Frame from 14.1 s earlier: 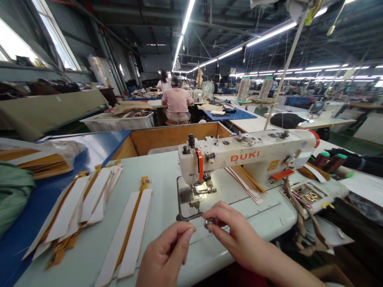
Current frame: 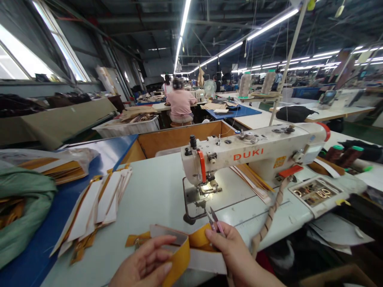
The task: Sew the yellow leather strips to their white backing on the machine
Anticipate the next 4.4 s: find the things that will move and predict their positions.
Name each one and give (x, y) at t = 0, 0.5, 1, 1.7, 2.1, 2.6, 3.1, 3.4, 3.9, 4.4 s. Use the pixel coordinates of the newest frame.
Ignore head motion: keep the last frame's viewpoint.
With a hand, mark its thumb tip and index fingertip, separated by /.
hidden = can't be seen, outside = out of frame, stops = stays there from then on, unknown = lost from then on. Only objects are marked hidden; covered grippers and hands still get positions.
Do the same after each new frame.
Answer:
pink thread snips on a cloth tether: (216, 223) (215, 238) (220, 225) (222, 240) (221, 238) (217, 237) (225, 231) (230, 221) (219, 233) (225, 238)
yellow leather zipper strip with white backing: (181, 250) (187, 259) (191, 256) (203, 253) (202, 253) (201, 252) (202, 259) (203, 257) (205, 259) (206, 256)
right hand: (206, 230)/(206, 236) (204, 246)/(209, 254) (210, 232)/(211, 239) (226, 229)/(220, 260) (225, 232)/(223, 261) (223, 231)/(221, 257) (217, 237)/(221, 242) (223, 230)/(229, 236) (220, 239)/(225, 248) (221, 239)/(224, 255)

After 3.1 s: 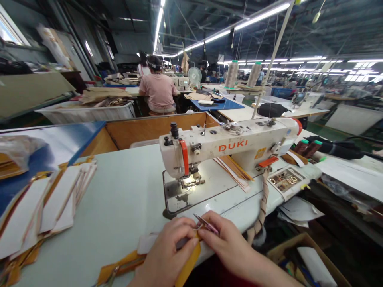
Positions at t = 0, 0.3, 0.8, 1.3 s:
pink thread snips on a cloth tether: (207, 224) (213, 213) (202, 227) (207, 232)
left hand: (196, 238)/(197, 248) (190, 239)/(188, 254) (193, 235)/(194, 244) (194, 234)/(195, 249)
right hand: (200, 231)/(203, 235) (206, 223)/(211, 228) (202, 233)/(207, 241) (203, 235)/(206, 249)

